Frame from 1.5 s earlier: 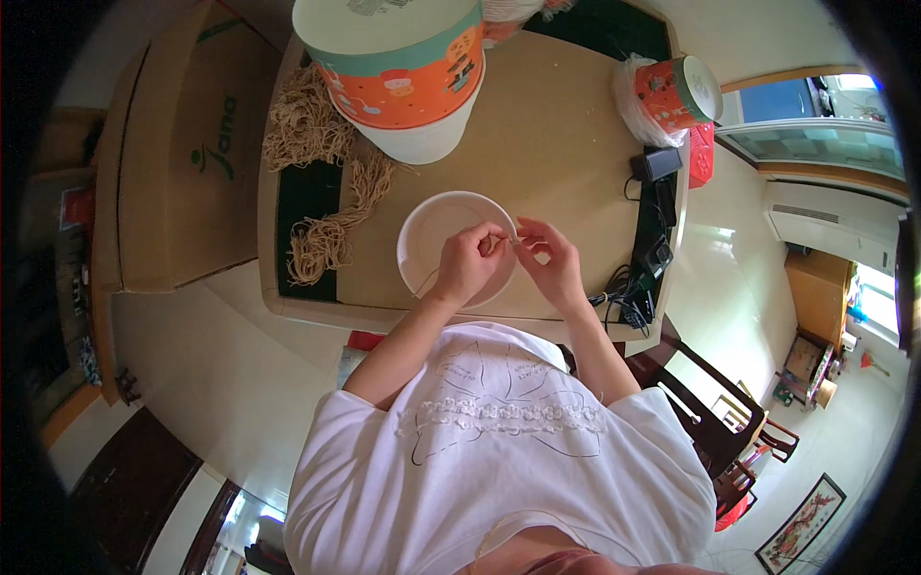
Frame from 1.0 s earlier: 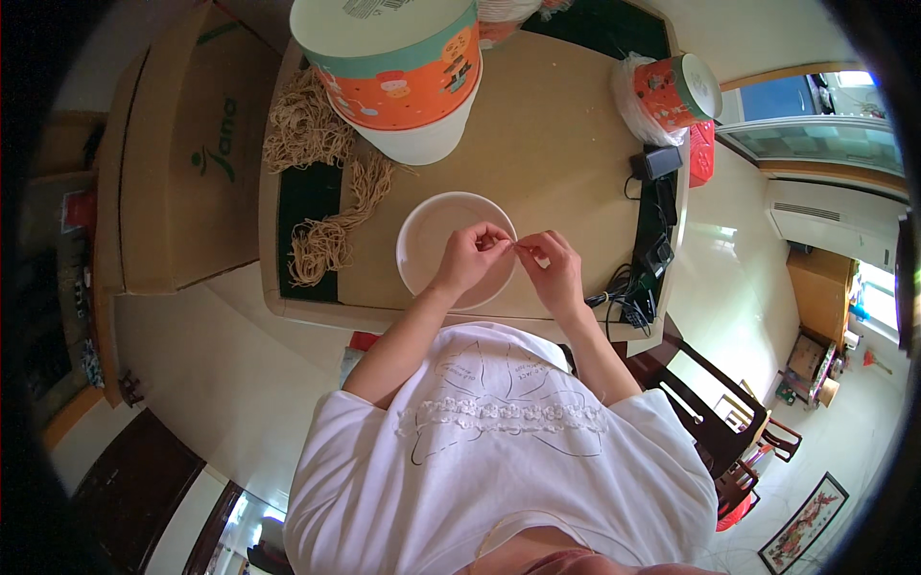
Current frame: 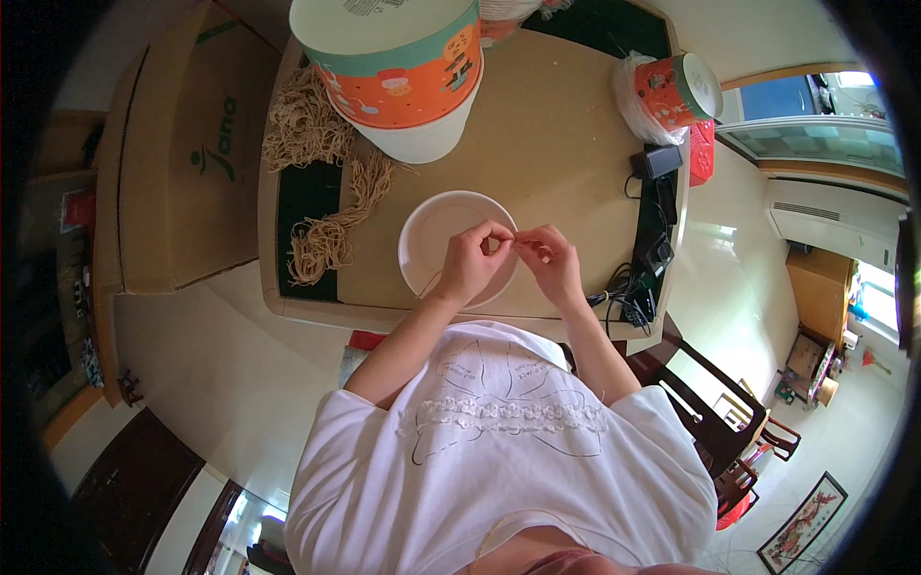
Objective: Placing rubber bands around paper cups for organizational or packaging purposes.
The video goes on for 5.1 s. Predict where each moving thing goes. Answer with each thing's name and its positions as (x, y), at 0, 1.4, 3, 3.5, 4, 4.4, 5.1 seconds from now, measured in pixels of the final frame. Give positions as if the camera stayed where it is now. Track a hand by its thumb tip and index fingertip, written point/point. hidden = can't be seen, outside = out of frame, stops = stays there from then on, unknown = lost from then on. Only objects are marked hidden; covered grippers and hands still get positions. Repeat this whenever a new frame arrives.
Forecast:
right hand: (520, 245)/(519, 238) (524, 244)/(522, 240) (522, 247)/(533, 235) (529, 247)/(534, 241) (523, 258)/(531, 253) (515, 254)/(522, 240) (514, 259)/(514, 240)

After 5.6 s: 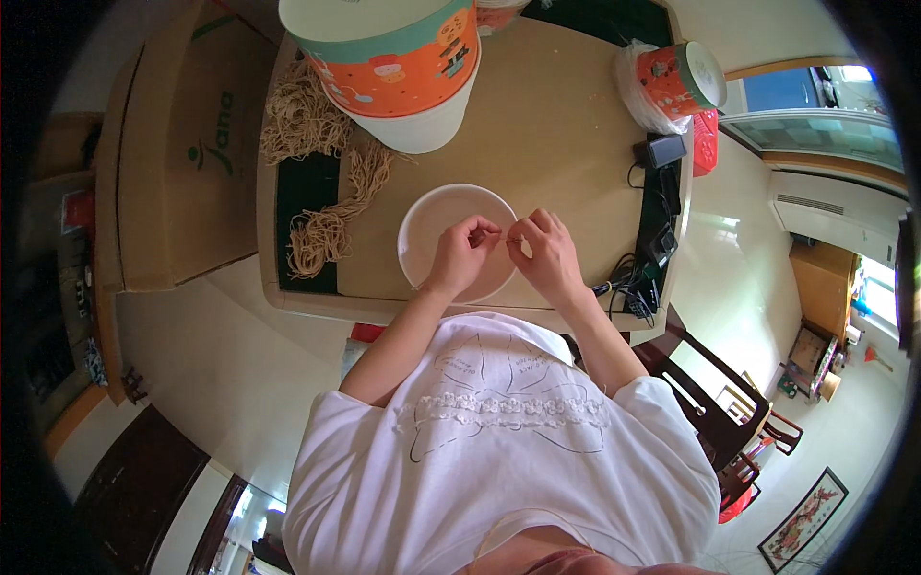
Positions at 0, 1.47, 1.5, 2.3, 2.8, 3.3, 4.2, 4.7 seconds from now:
orange paper bucket with white interior: (456, 243) (462, 235) (462, 235) (460, 242) (457, 236) (459, 243) (459, 258) (460, 269)
piece of tan twine: (504, 237) (505, 238) (505, 238) (497, 242) (490, 239) (491, 238) (493, 247) (487, 244)
left hand: (497, 235)/(496, 233) (499, 242)/(498, 235) (499, 243)/(498, 235) (487, 247)/(484, 239) (481, 240)/(479, 238) (482, 243)/(480, 237) (483, 255)/(480, 253) (473, 249)/(471, 247)

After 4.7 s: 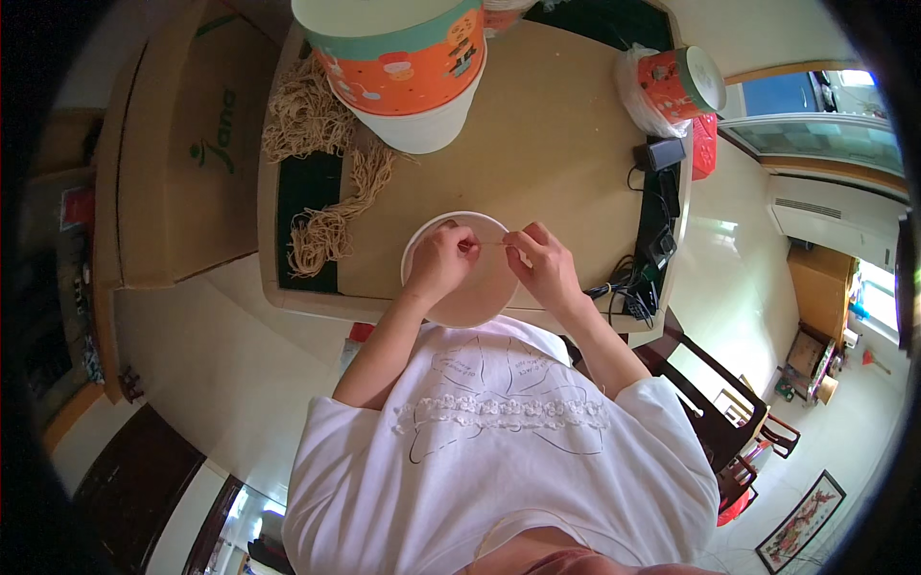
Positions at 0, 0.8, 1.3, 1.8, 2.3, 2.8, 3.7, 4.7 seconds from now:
orange paper bucket with white interior: (462, 269) (534, 199) (518, 199) (524, 196) (524, 196) (500, 182) (487, 227) (481, 228)
piece of tan twine: (488, 244) (473, 258) (530, 273) (559, 252) (556, 250) (604, 237) (520, 232) (483, 217)
left hand: (474, 249)/(472, 247) (453, 293)/(455, 294) (530, 320)/(537, 315) (564, 293)/(574, 278) (555, 280)/(563, 267) (507, 248)/(508, 239) (506, 256)/(511, 224) (509, 249)/(514, 228)
right hand: (514, 250)/(509, 242) (543, 147)/(545, 139) (542, 177)/(543, 167) (539, 281)/(540, 258) (532, 296)/(529, 280) (673, 297)/(659, 289) (531, 237)/(529, 231) (524, 235)/(530, 235)

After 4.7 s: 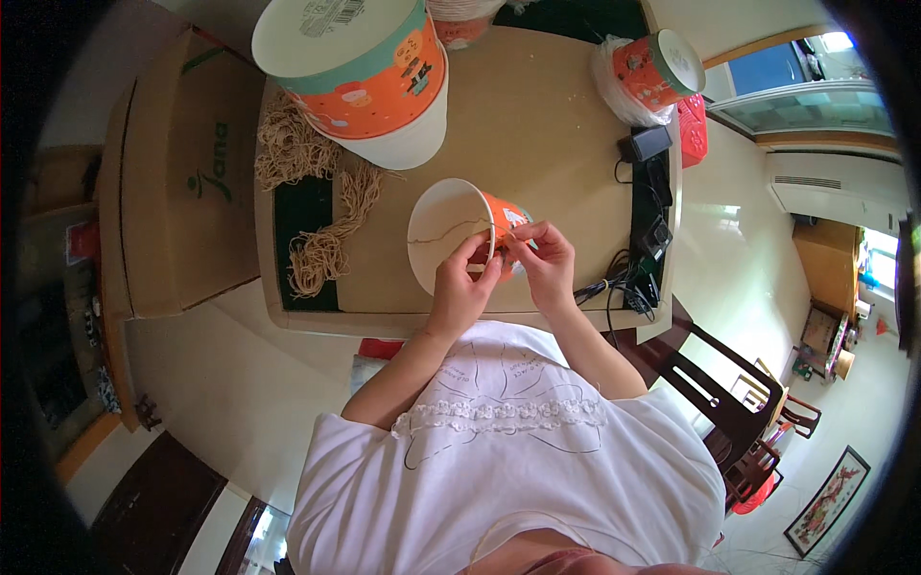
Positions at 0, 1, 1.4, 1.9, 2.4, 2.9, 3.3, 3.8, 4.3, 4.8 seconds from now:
piece of tan twine: (468, 226) (504, 265) (495, 243) (485, 255) (485, 251) (485, 255) (497, 275) stops
left hand: (495, 255)/(498, 234) (511, 268)/(506, 247) (503, 253)/(496, 252) (483, 259)/(481, 253) (502, 272)/(499, 251) (497, 277)/(498, 272) stops
right hand: (510, 240)/(515, 239) (507, 271)/(518, 236) (520, 261)/(524, 238) (501, 263)/(499, 253) (501, 253)/(502, 246) (502, 246)/(502, 238) (510, 278)/(511, 270) stops

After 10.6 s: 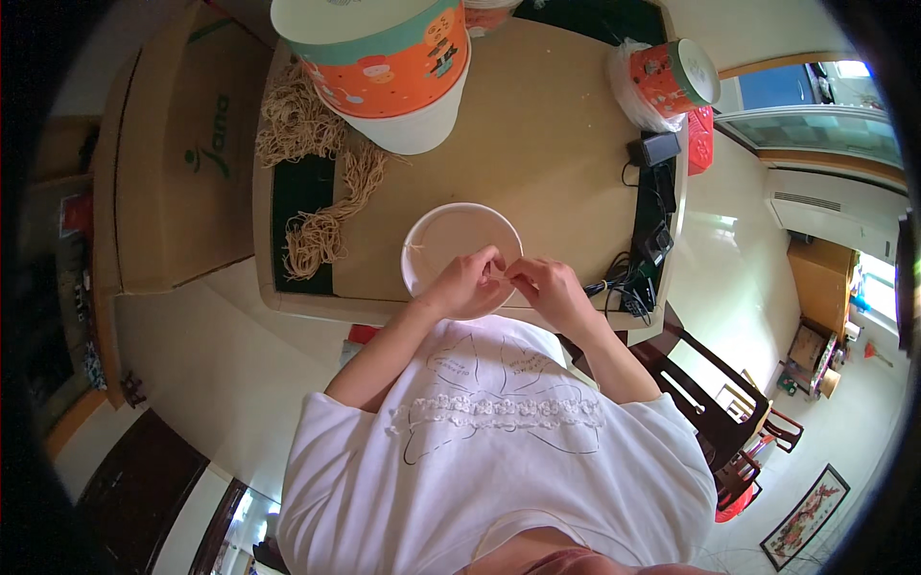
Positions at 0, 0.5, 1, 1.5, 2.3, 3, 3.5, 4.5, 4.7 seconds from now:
right hand: (516, 284)/(512, 278) (522, 278)/(521, 274) (513, 265)/(513, 261) (518, 280)/(518, 270) (511, 262)/(512, 257) (511, 291)/(522, 280) (518, 284)/(521, 277) stops

